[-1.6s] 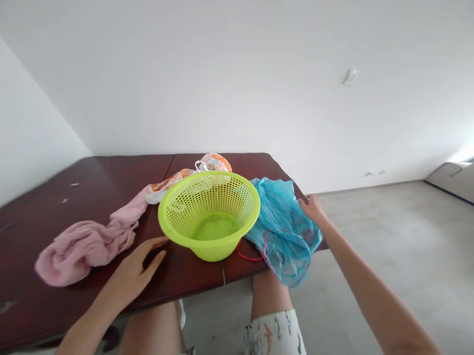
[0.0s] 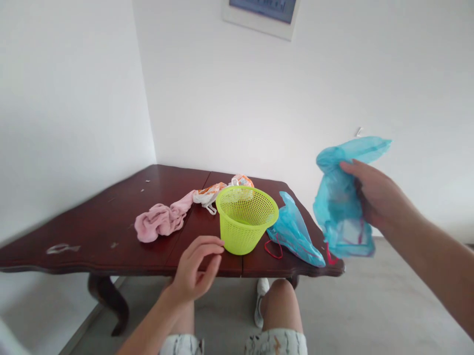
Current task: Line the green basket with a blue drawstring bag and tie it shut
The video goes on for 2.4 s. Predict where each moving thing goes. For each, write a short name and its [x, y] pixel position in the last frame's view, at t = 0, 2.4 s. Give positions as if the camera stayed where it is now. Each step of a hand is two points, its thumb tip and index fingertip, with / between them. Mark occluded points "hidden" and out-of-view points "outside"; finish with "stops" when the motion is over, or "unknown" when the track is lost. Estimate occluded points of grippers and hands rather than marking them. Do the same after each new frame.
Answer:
blue drawstring bag: [345, 197] [287, 131]
left hand: [216, 257]/[222, 252] [226, 94]/[234, 116]

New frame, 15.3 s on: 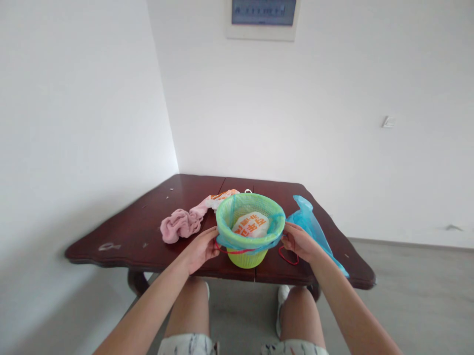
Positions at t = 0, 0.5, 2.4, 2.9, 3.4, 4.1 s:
blue drawstring bag: [250, 223] [250, 225] [252, 209] [251, 221] [247, 227] [249, 215]
left hand: [224, 228]/[219, 235] [217, 233]/[210, 230] [235, 178]/[230, 182] [228, 217]/[223, 220] [211, 232]/[210, 221] [187, 194]/[173, 222]
right hand: [279, 225]/[282, 231] [287, 223]/[293, 231] unknown

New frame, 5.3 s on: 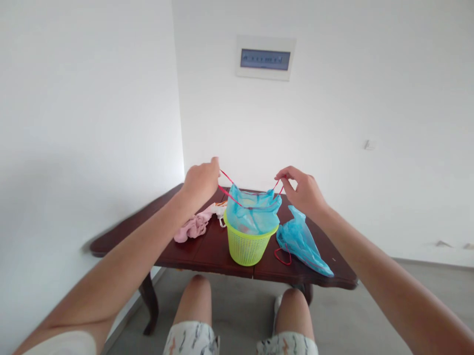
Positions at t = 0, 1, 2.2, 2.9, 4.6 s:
blue drawstring bag: [253, 211] [256, 213] [257, 217] [259, 221] [259, 195]
left hand: [215, 176]/[220, 166] [278, 184]/[273, 192] [266, 189]/[279, 183] [257, 220]/[262, 223] [242, 263]/[235, 242]
right hand: [284, 180]/[278, 179] [270, 173]/[264, 171] [262, 183]/[258, 192] [274, 182]/[275, 191] [260, 209]/[260, 197]

